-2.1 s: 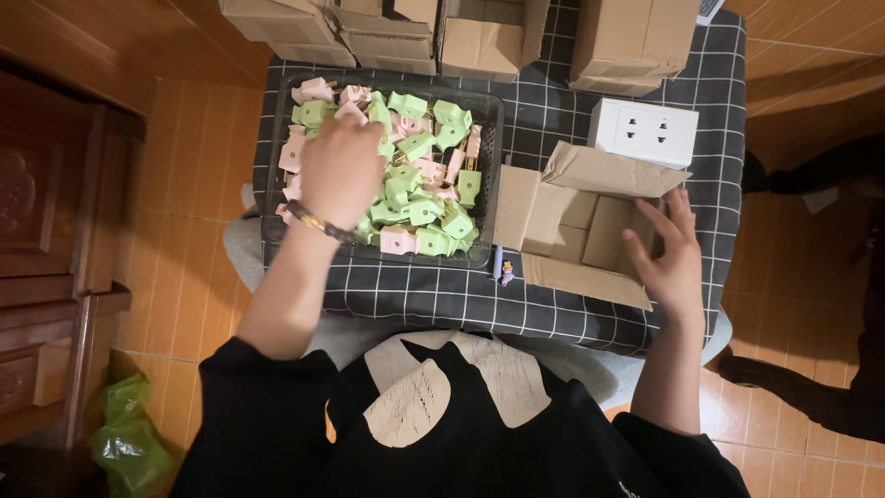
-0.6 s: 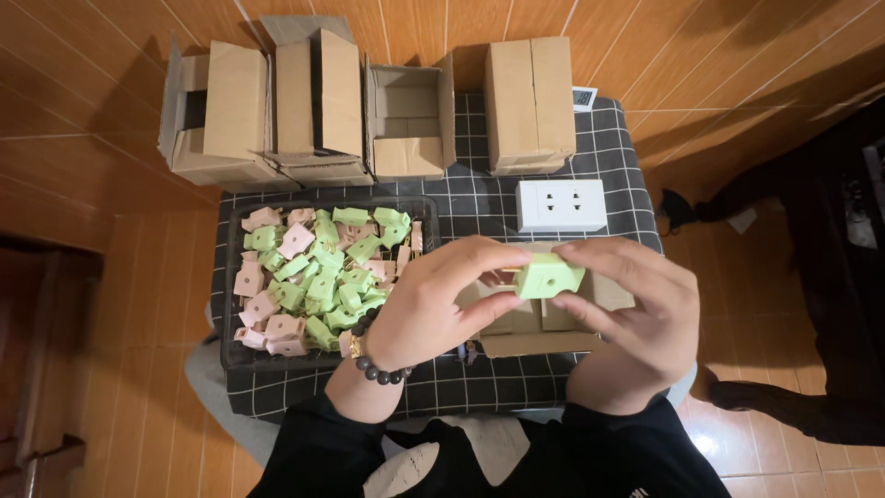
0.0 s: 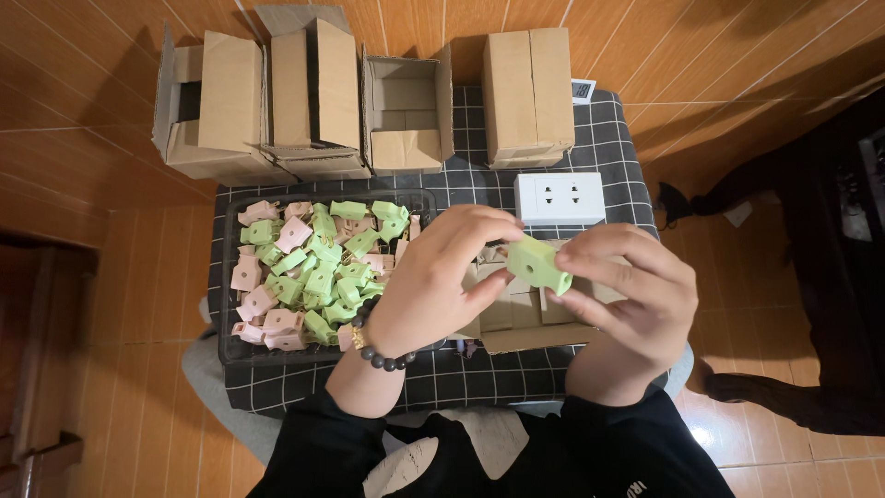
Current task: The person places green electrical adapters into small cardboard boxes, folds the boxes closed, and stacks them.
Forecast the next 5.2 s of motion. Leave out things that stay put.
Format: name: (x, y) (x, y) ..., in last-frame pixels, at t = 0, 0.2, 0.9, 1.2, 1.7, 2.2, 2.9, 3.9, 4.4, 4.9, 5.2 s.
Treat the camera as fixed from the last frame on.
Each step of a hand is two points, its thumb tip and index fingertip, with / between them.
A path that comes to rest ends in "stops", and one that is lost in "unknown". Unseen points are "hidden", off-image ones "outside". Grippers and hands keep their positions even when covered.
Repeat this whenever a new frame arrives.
green plug adapter: (536, 264) (534, 260) (545, 269) (538, 268) (549, 277) (551, 286) (530, 277) (535, 274) (534, 283) stops
left hand: (511, 272)/(516, 236) (506, 262)/(512, 232) (520, 289)/(515, 252) (512, 268)/(523, 237) (536, 304)/(535, 256) (553, 297)/(552, 255) (544, 305)/(528, 245) (536, 294)/(539, 242) (541, 295)/(541, 253) (543, 308)/(523, 245) (539, 319)/(519, 257)
right hand: (550, 292)/(562, 262) (546, 289)/(564, 255) (559, 288)/(568, 257) (557, 303)/(567, 271) (560, 280)/(567, 240) (551, 270)/(547, 243) (550, 303)/(557, 250) (550, 297)/(563, 251) (546, 283)/(546, 241) (553, 295)/(563, 252) (552, 309)/(558, 271)

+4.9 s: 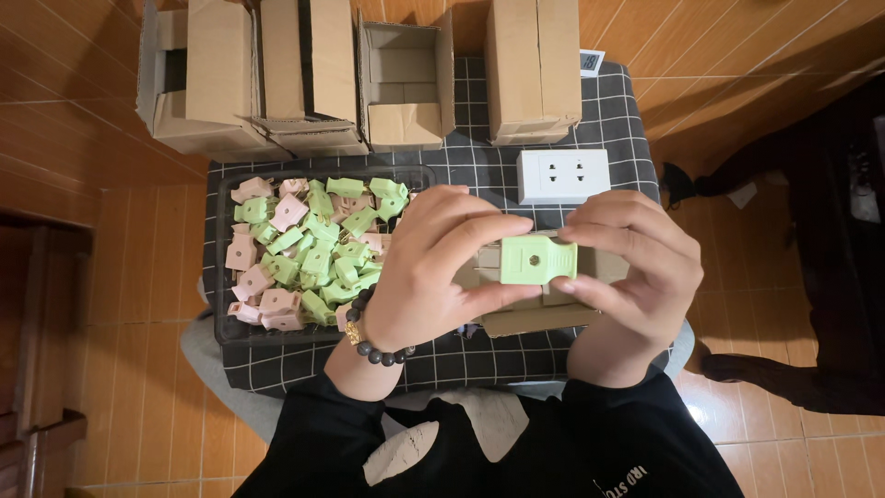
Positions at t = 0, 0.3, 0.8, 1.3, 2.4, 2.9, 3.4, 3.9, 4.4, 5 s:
left hand: (542, 291)/(523, 225) (539, 303)/(518, 239) (533, 266)/(532, 220) (536, 299)/(518, 237) (536, 295)/(520, 233) (504, 250)/(524, 241) (528, 278)/(552, 243) (533, 268)/(534, 220) (526, 273)/(518, 226) (522, 274)/(526, 224)
right hand: (554, 278)/(565, 233) (553, 293)/(560, 253) (538, 285)/(555, 253) (559, 282)/(565, 245) (568, 276)/(567, 254) (559, 260)/(569, 238) (563, 249)/(540, 234) (554, 262)/(556, 226) (541, 280)/(549, 229) (538, 283)/(555, 237)

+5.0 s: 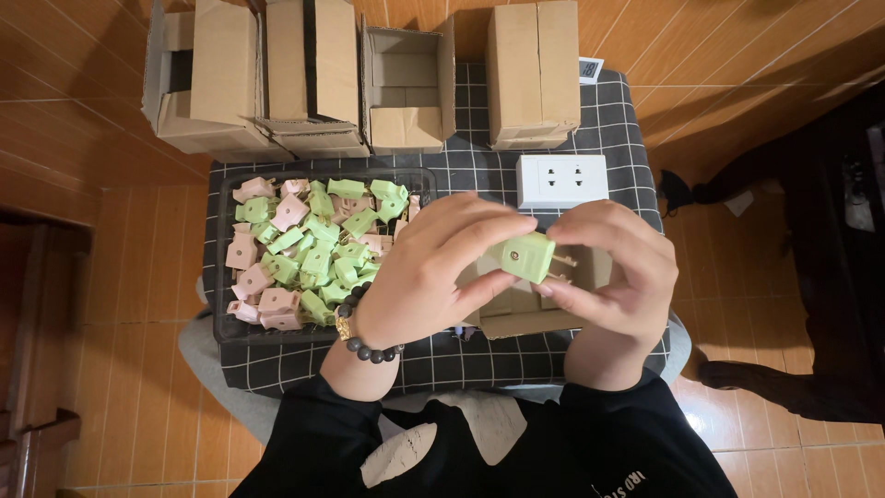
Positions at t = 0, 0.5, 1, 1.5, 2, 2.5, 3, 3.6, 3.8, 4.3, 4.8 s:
green plug adapter: (524, 256) (519, 264) (530, 259) (540, 276) (525, 260) (524, 260) (523, 243) (511, 265) (510, 264) (514, 229) hidden
left hand: (521, 273)/(526, 223) (532, 293)/(522, 236) (530, 291)/(526, 237) (543, 291)/(547, 252) (529, 276)/(534, 227) (524, 296)/(513, 230) (497, 254)/(515, 274) (548, 297)/(521, 240) (537, 274)/(516, 236) (515, 254)/(513, 211) (555, 172)/(546, 147)
right hand: (537, 281)/(554, 236) (531, 279)/(538, 235) (544, 268)/(549, 224) (533, 289)/(534, 238) (556, 281)/(571, 233) (551, 277)/(553, 245) (544, 262)/(559, 246) (556, 257)/(541, 233) (516, 295)/(535, 239) (559, 240)/(584, 186) (601, 146)/(606, 129)

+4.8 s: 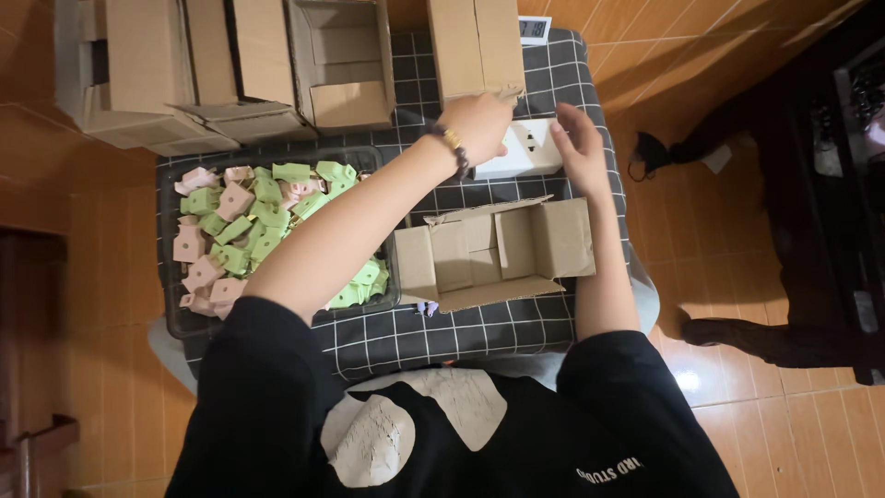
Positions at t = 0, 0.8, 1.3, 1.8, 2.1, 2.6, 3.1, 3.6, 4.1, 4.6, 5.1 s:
green plug adapter: hidden hidden (531, 137) (538, 131) (543, 127) (551, 120) (529, 246) (513, 213) stops
left hand: (509, 153)/(499, 128) (506, 155)/(504, 127) (519, 128)/(544, 138) (555, 135)/(547, 139) (550, 127)/(547, 143) (567, 143)/(554, 110) (523, 267)/(516, 226) (497, 224)/(503, 220) (501, 230)/(498, 223) (313, 200)/(323, 195) (299, 197)/(300, 192)
right hand: (553, 122)/(559, 104) (552, 121)/(546, 115) (541, 126)/(537, 115) (544, 131)/(538, 116) (549, 132)/(541, 116) (542, 138)/(535, 125) (543, 128)/(529, 118) (544, 131)/(529, 118) (544, 132)/(530, 119) (541, 134)/(530, 123) (543, 134)/(552, 102)

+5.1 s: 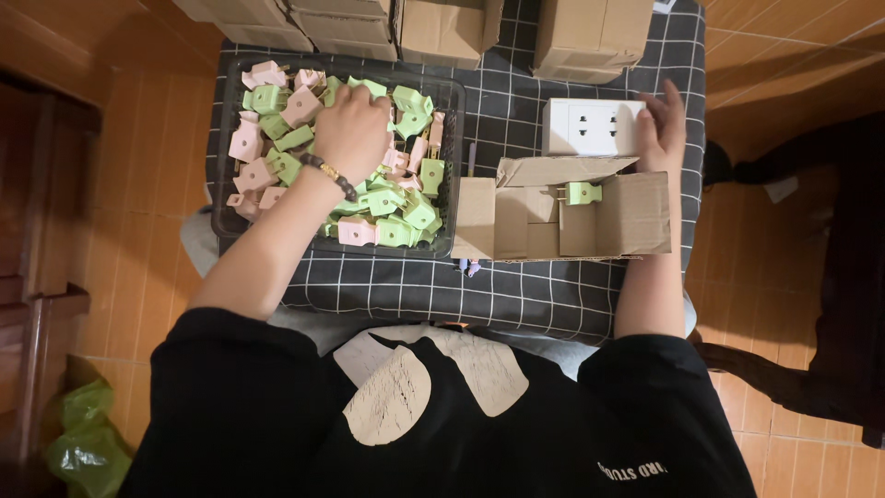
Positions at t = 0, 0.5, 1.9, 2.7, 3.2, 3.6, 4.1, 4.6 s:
green plug adapter: (401, 115) (414, 107) (528, 141) (531, 136) (549, 137) (539, 146) (521, 115) (519, 132)
left hand: (373, 120)/(374, 115) (426, 128)/(426, 88) (507, 160)/(519, 100) (533, 187)/(537, 113) (516, 184)/(520, 102) (533, 177)/(549, 118) (536, 160)/(556, 92) (528, 194)/(532, 111)
right hand: (647, 112)/(667, 79) (825, 162)/(848, 134) (527, 191)/(550, 146) (531, 141)/(550, 93) (566, 178)/(581, 130) (552, 152)/(559, 102) (550, 166)/(582, 95) (546, 170)/(563, 116)

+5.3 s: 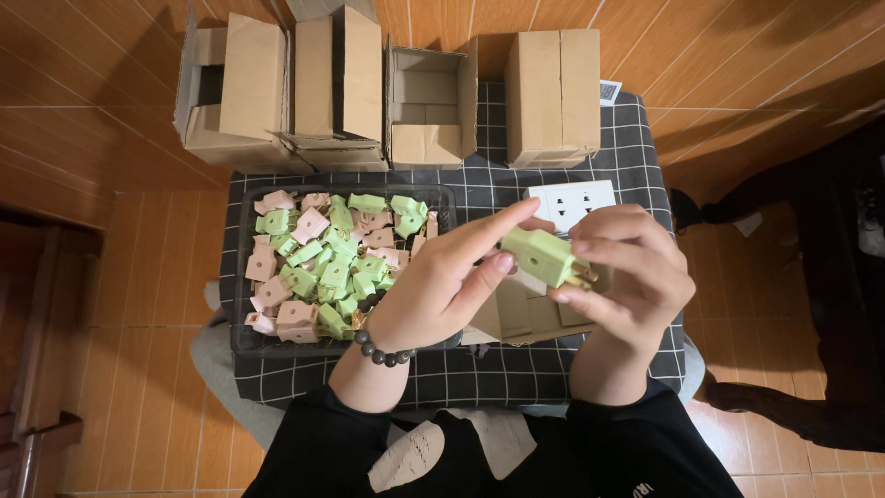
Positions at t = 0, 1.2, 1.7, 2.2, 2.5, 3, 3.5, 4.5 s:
green plug adapter: (539, 256) (532, 275) (534, 270) (536, 267) (534, 269) (530, 258) (539, 262) (547, 269)
left hand: (507, 259)/(533, 200) (534, 290)/(536, 247) (536, 286)/(541, 232) (532, 289)/(534, 227) (513, 274)/(531, 284) (525, 287)/(530, 256) (524, 273)/(529, 214) (532, 309)/(519, 246)
right hand: (556, 277)/(575, 247) (552, 270)/(565, 226) (559, 286)/(566, 244) (553, 284)/(564, 250) (561, 281)/(562, 273) (556, 277)/(558, 275) (555, 291)/(594, 272) (571, 285)/(611, 227)

